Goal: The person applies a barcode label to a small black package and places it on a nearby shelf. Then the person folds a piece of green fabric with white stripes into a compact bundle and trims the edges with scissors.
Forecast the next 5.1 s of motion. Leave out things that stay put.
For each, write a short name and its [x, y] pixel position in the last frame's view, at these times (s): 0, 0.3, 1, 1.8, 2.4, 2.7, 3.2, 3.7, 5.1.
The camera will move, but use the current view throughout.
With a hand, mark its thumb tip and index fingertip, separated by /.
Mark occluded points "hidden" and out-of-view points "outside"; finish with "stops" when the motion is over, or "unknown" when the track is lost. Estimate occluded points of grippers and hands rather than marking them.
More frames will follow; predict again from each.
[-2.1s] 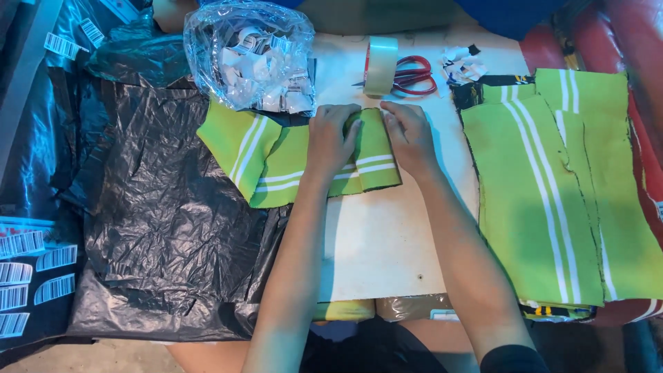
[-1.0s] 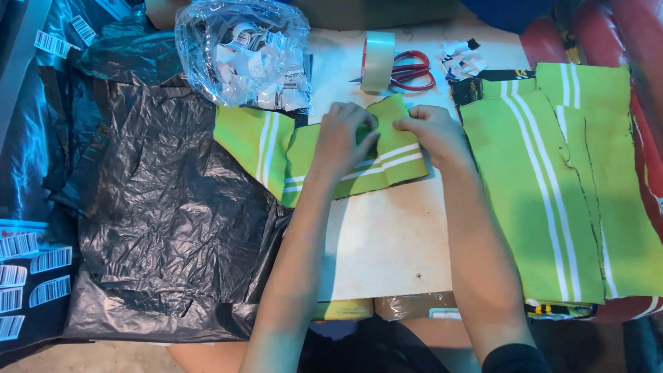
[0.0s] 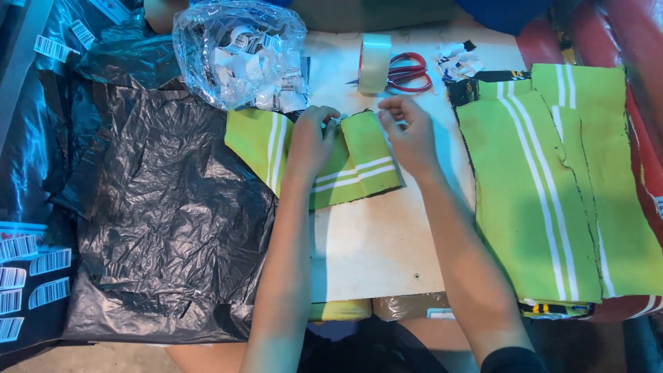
green fabric strip with white stripes: [326, 166] [328, 171] [334, 169] [361, 145] [346, 142] [349, 143] [346, 143] [335, 143] [329, 149]
left hand: [332, 124]/[339, 116] [343, 125]/[344, 120] [347, 124]/[343, 114] [368, 136]/[360, 117] [326, 125]/[315, 112] [346, 134]/[333, 117] [281, 105]/[281, 108] [385, 142]/[389, 122] [341, 125]/[345, 121]
right hand: [382, 111]/[381, 106] [353, 138]/[349, 116] [363, 138]/[376, 132] [417, 114]/[425, 113] [418, 116]/[433, 102] [420, 117]/[435, 102] [420, 119]/[432, 104] [418, 117]/[431, 100] [347, 144]/[346, 120]

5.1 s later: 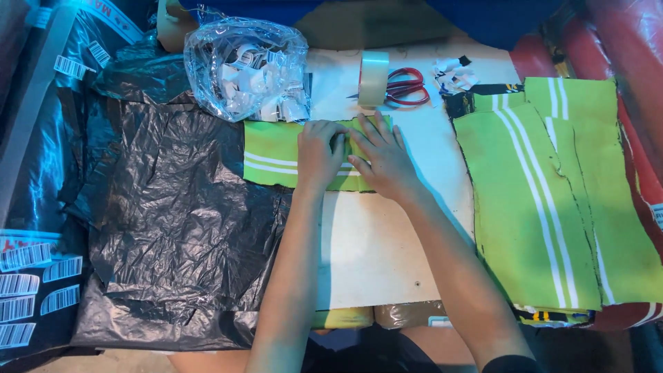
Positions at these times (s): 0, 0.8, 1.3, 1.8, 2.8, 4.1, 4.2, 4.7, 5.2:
green fabric strip with white stripes: [331, 161] [338, 159] [339, 155] [359, 157] [335, 164] [373, 155] stops
left hand: [342, 137]/[347, 133] [354, 138]/[352, 134] [356, 145]/[354, 140] [376, 157]/[375, 147] [329, 138]/[330, 132] [365, 151]/[366, 139] [366, 151]/[366, 140] [352, 143]/[353, 135] [362, 151]/[363, 144]
right hand: [349, 155]/[347, 133] [386, 127]/[391, 114] [378, 133]/[393, 116] [403, 136]/[408, 129] [340, 161]/[340, 133] [395, 137]/[403, 131] [394, 138]/[404, 133] [391, 135]/[404, 129] [382, 124]/[391, 123]

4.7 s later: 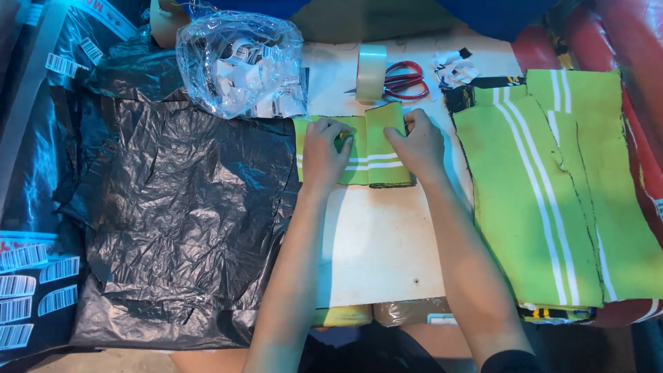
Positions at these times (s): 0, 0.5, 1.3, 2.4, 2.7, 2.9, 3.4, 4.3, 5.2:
green fabric strip with white stripes: [368, 150] [369, 149] [335, 148] [353, 146] [349, 142] [352, 133] [366, 122] [364, 123] [338, 119]
left hand: [350, 139]/[350, 131] [360, 147]/[360, 139] [302, 123]/[299, 115] [350, 139]/[345, 111] [349, 135]/[322, 102] [356, 130]/[321, 87] [369, 134]/[365, 122] [366, 131]/[368, 114] [343, 109]/[338, 114]
right hand: [389, 130]/[402, 124] [380, 119]/[389, 117] [347, 135]/[342, 119] [367, 129]/[369, 121] [361, 130]/[371, 111] [360, 126]/[367, 104] [360, 133]/[378, 92] [358, 131]/[382, 75] [336, 160]/[343, 131]

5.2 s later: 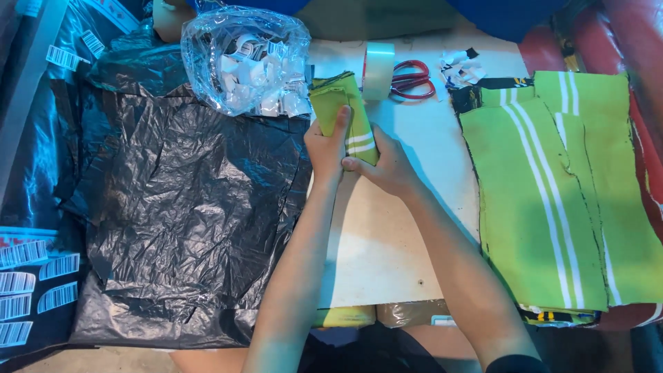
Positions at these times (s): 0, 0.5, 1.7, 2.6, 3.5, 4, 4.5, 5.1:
green fabric strip with white stripes: [344, 118] [346, 122] [345, 122] [345, 122] [346, 121] [358, 129] [361, 134] [369, 112]
red-handled scissors: [402, 82] [402, 82] [406, 114] [402, 83] [401, 104] [401, 116] [410, 106] [343, 154]
roll of clear tape: [378, 70] [378, 70] [386, 66] [379, 55] [343, 54] stops
left hand: [350, 108]/[344, 112] [347, 109]/[342, 105] [346, 110]/[340, 101] [349, 108]/[342, 99] [353, 111]/[343, 99] [367, 127]/[362, 112] [362, 136]/[367, 119] [368, 125]/[370, 103]
right hand: [342, 159]/[349, 130] [391, 113]/[396, 96] [397, 130]/[415, 107] [390, 97]/[413, 75] [389, 115]/[408, 98] [402, 123]/[406, 106] [413, 128]/[400, 87] [348, 177]/[334, 144]

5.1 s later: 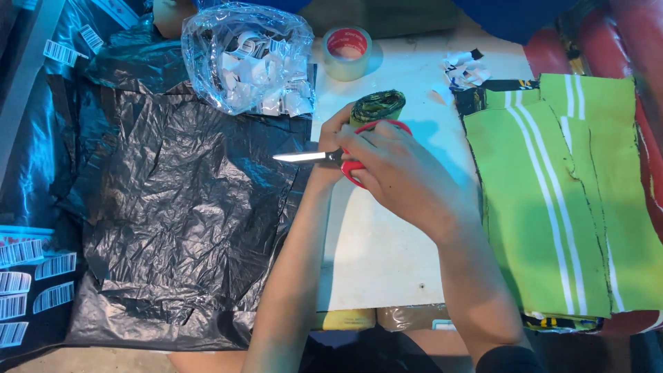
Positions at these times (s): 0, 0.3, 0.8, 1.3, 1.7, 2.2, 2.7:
green fabric strip with white stripes: [373, 112] [378, 105] [363, 127] [361, 135] [357, 150] stops
red-handled scissors: [347, 155] [352, 134] [404, 106] [406, 124] [403, 129] [402, 130] [396, 128]
left hand: [371, 126]/[374, 103] [373, 123]/[372, 114] [371, 125]/[368, 108] [367, 133]/[371, 116] [378, 141]/[368, 145] [375, 144]/[366, 145] [369, 141]/[365, 139]
right hand: [351, 178]/[338, 144] [358, 155]/[336, 121] [406, 129]/[399, 92] [401, 143]/[396, 111] [401, 143]/[394, 113] [393, 150]/[392, 119] [385, 147]/[381, 113]

